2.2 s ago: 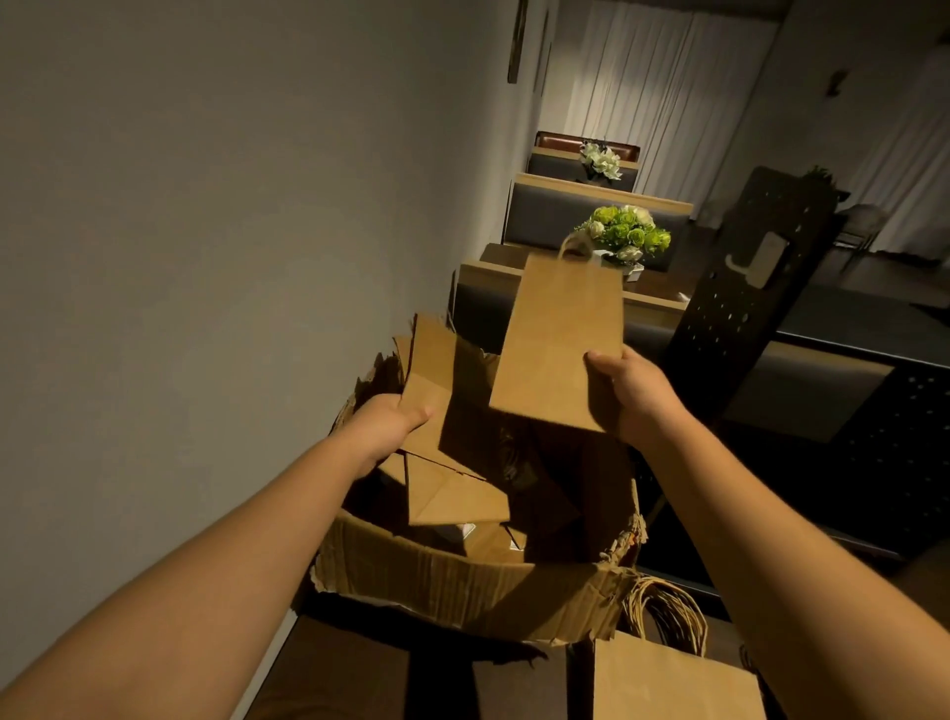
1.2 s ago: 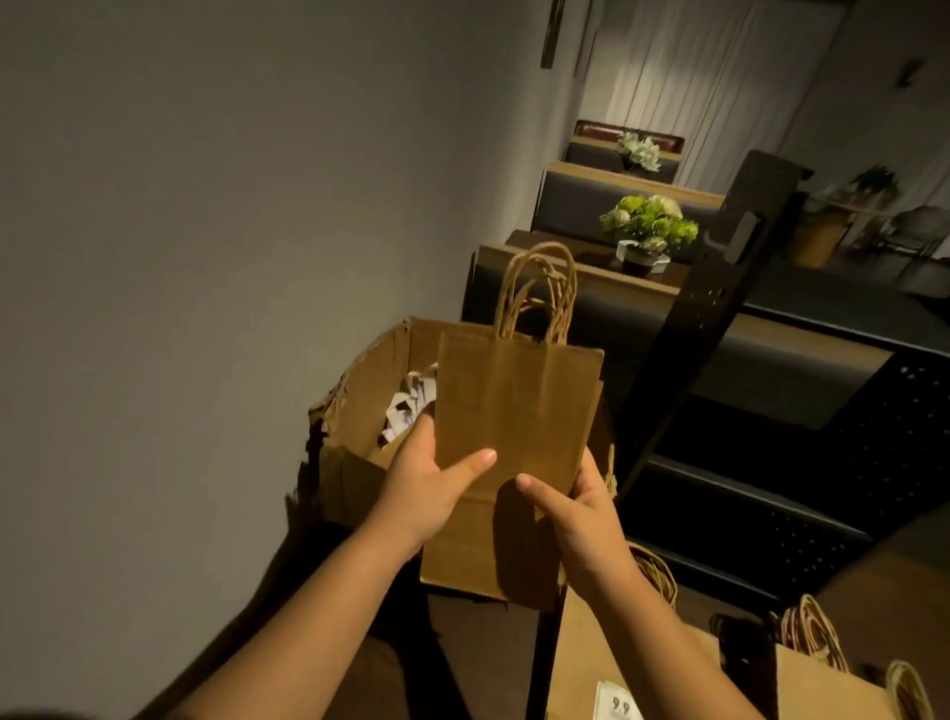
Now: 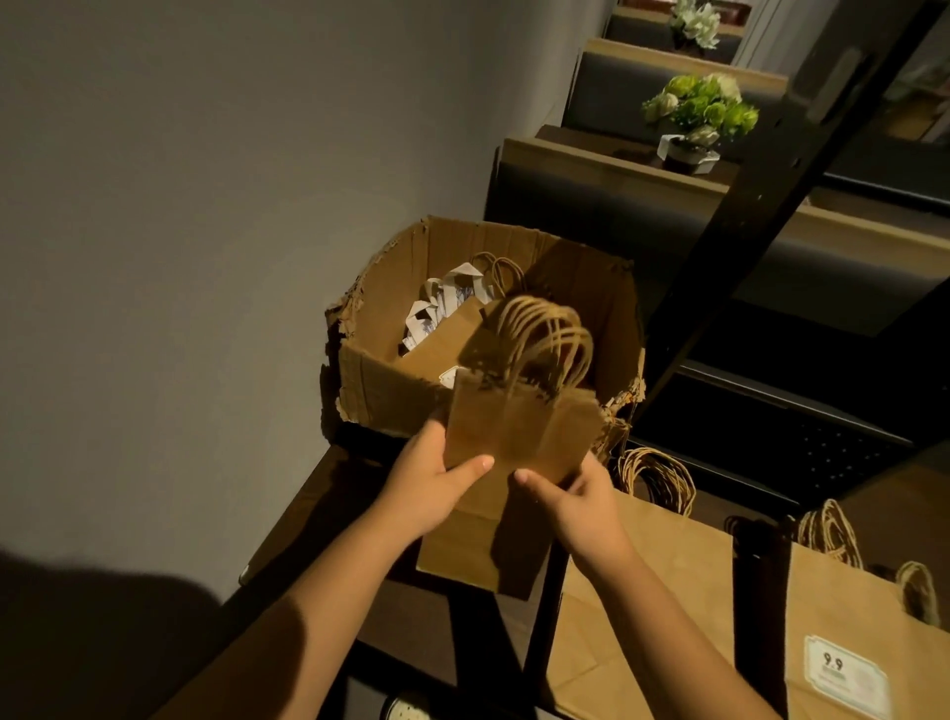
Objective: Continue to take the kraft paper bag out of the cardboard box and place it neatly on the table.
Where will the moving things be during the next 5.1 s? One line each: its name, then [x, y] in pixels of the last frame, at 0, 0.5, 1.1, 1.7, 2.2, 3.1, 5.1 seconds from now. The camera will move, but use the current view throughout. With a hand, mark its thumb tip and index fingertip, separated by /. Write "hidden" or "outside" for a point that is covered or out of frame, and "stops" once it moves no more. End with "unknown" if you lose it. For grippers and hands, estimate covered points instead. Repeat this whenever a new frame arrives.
bunch of small plain kraft bags: [505, 478] [640, 467] outside outside outside outside outside
bunch of small labelled kraft bags: [453, 353] [453, 353] [453, 353] [453, 353] [453, 353] [453, 353] [479, 380]
left hand: [491, 452]/[476, 438] [628, 434]/[586, 377] [913, 604]/[859, 558] outside/[939, 673] outside/[886, 652] outside [457, 373]/[428, 367]
right hand: [517, 469]/[528, 435] [649, 448]/[687, 412] outside outside outside outside [555, 367]/[566, 375]

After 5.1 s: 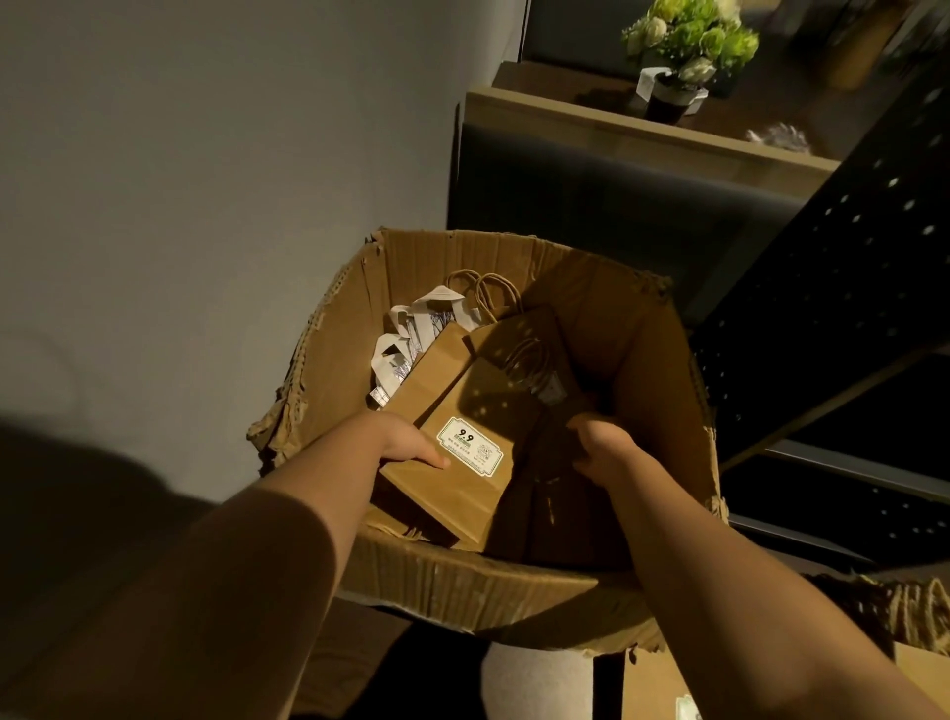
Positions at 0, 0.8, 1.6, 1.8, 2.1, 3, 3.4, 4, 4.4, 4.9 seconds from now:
bunch of small labelled kraft bags: [468, 438] [456, 372] [502, 385] [543, 402] [608, 468] outside outside outside outside outside
left hand: [446, 468]/[402, 448] [427, 365]/[428, 334] [465, 395]/[461, 363] [492, 413]/[485, 360] [537, 482]/[537, 384] [511, 702]/[497, 660] outside/[489, 636] [507, 686]/[507, 653] [639, 690]/[645, 647] outside
right hand: [568, 430]/[579, 430] [560, 417]/[550, 405] [590, 466]/[590, 382] [605, 482]/[654, 380] [670, 462]/[643, 428] [579, 699]/[568, 669] [573, 711]/[570, 680] [585, 696]/[570, 661] [737, 686]/[736, 650] outside

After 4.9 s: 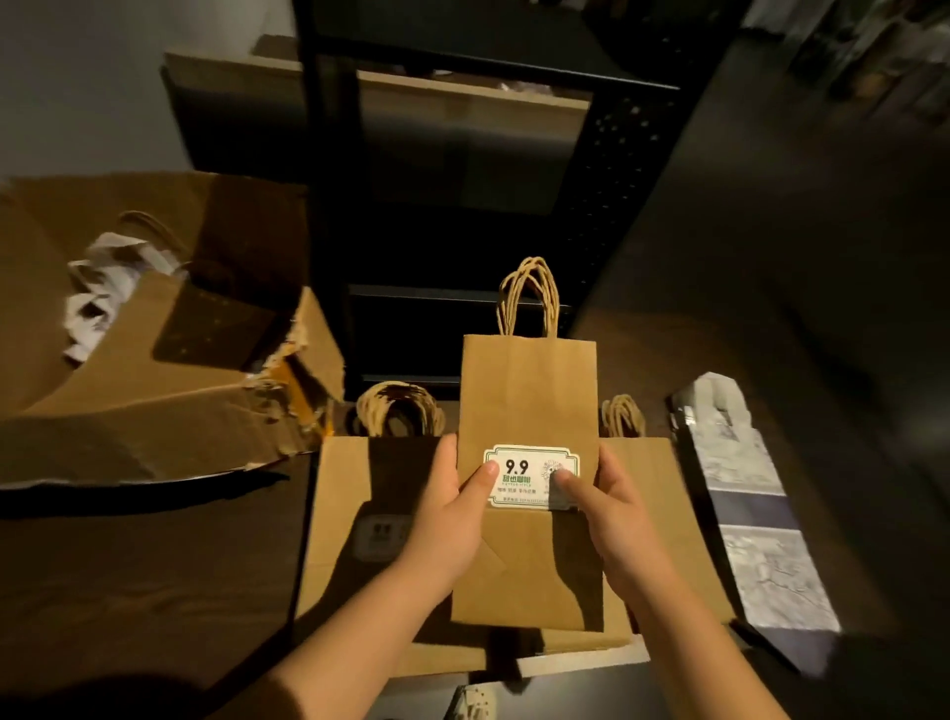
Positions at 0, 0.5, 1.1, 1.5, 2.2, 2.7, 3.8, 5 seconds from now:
bunch of small labelled kraft bags: [528, 478] [720, 523] [695, 532] [694, 527] [686, 538] [682, 537] [708, 549] hidden
left hand: [497, 463]/[495, 430] [684, 485]/[670, 501] [680, 512]/[615, 488] [681, 520]/[616, 487] [664, 500]/[610, 477] [663, 500]/[608, 489] [693, 475]/[679, 437] [144, 318]/[166, 311]
right hand: [556, 469]/[555, 436] [732, 509]/[732, 489] [706, 512]/[710, 508] [701, 505]/[709, 501] [681, 499]/[686, 489] [681, 493]/[685, 474] [698, 489]/[695, 482] [169, 317]/[170, 311]

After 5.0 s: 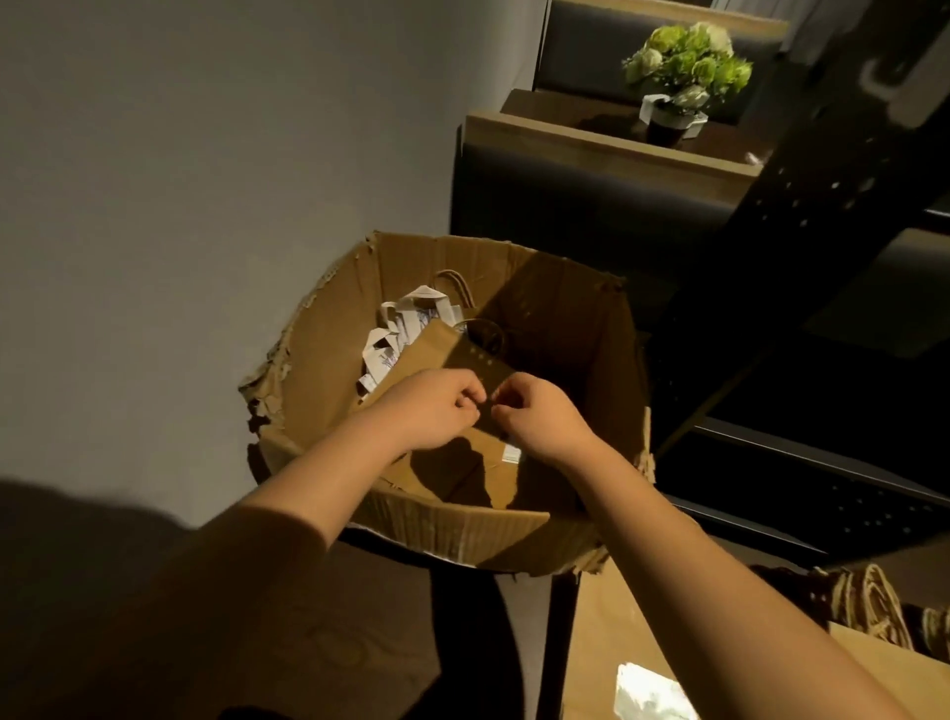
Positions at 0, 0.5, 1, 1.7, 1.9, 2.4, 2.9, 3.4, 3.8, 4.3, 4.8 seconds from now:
bunch of large kraft bags: [445, 383] [423, 421] [428, 454] [415, 453] [425, 449] [413, 394] [415, 394] [438, 417] [440, 417] [493, 370] [589, 456]
left hand: [477, 406]/[490, 399] [403, 513]/[414, 521] [353, 539]/[349, 544] [360, 461]/[347, 457] [398, 471]/[383, 470] [404, 443]/[415, 426] [403, 443]/[415, 426] [435, 465]/[445, 444] [468, 470]/[455, 452] [422, 353]/[365, 321] [485, 476]/[485, 411]
right hand: [493, 407]/[489, 398] [507, 482]/[510, 487] [518, 513]/[530, 533] [469, 478]/[465, 495] [459, 477]/[456, 486] [492, 414]/[482, 441] [508, 479]/[513, 496] [498, 446]/[494, 475] [457, 427]/[452, 442] [562, 391]/[548, 370] [687, 440]/[691, 422]

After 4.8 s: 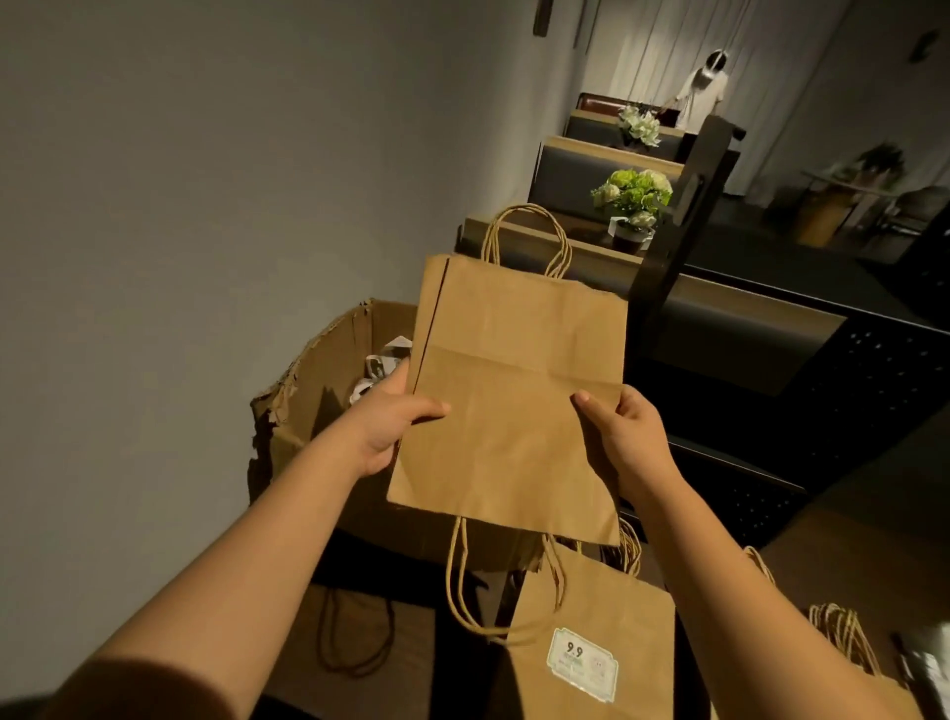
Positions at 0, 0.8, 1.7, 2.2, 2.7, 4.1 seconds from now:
bunch of large kraft bags: [514, 398] [412, 453] [450, 461] [413, 533] [400, 584] outside
left hand: [448, 404]/[451, 365] [341, 429]/[346, 418] [373, 457]/[381, 415] [333, 521]/[319, 487] [328, 594]/[308, 563] [595, 682]/[583, 620]
right hand: [574, 391]/[581, 388] [543, 321]/[549, 309] [499, 412]/[511, 396] [457, 542]/[455, 514] [435, 609]/[438, 579] outside/[728, 709]

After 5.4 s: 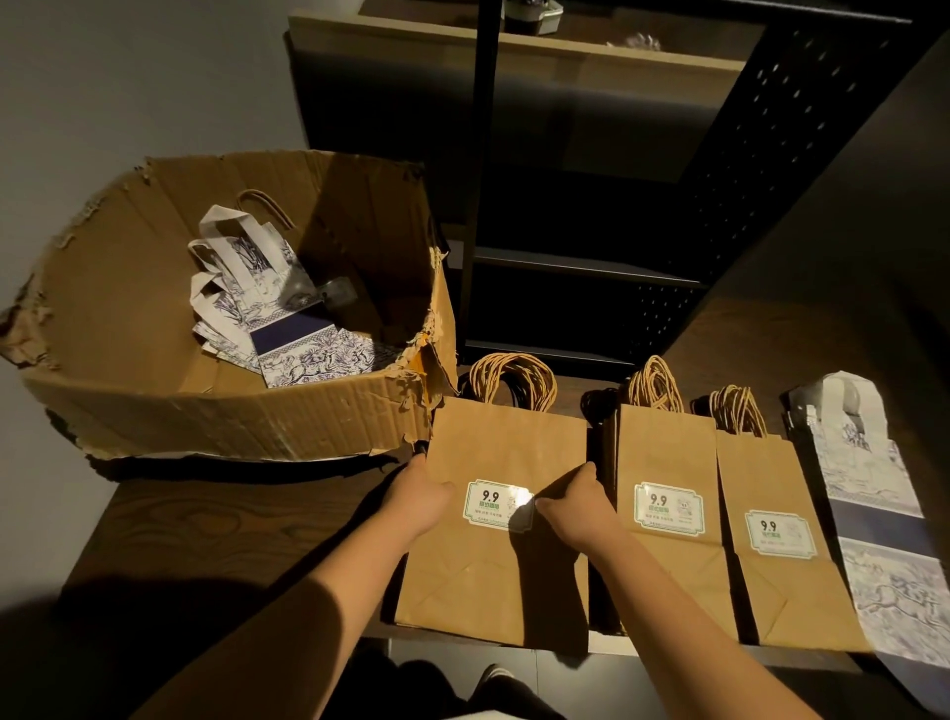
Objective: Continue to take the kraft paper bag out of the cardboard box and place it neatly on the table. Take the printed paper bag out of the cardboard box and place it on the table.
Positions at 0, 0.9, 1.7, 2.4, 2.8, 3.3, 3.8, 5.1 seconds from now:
bunch of large kraft bags: [502, 520] [497, 496] stops
bunch of blue and white printed bags: [289, 327] [289, 327] [274, 321] [265, 313] [267, 270] [270, 184] [214, 65] [207, 356]
left hand: [448, 484]/[442, 466] [344, 293]/[351, 286] [210, 311]/[220, 321] [219, 335]/[207, 344] [230, 337]/[219, 356] [194, 187]/[211, 171] [81, 53]/[61, 30] [21, 313]/[70, 300]
right hand: [538, 499]/[579, 470] [364, 315]/[354, 312] [319, 346]/[348, 322] [288, 333]/[323, 333] [299, 298]/[294, 290] [307, 246]/[283, 198] [278, 168]/[247, 91] [259, 404]/[250, 358]

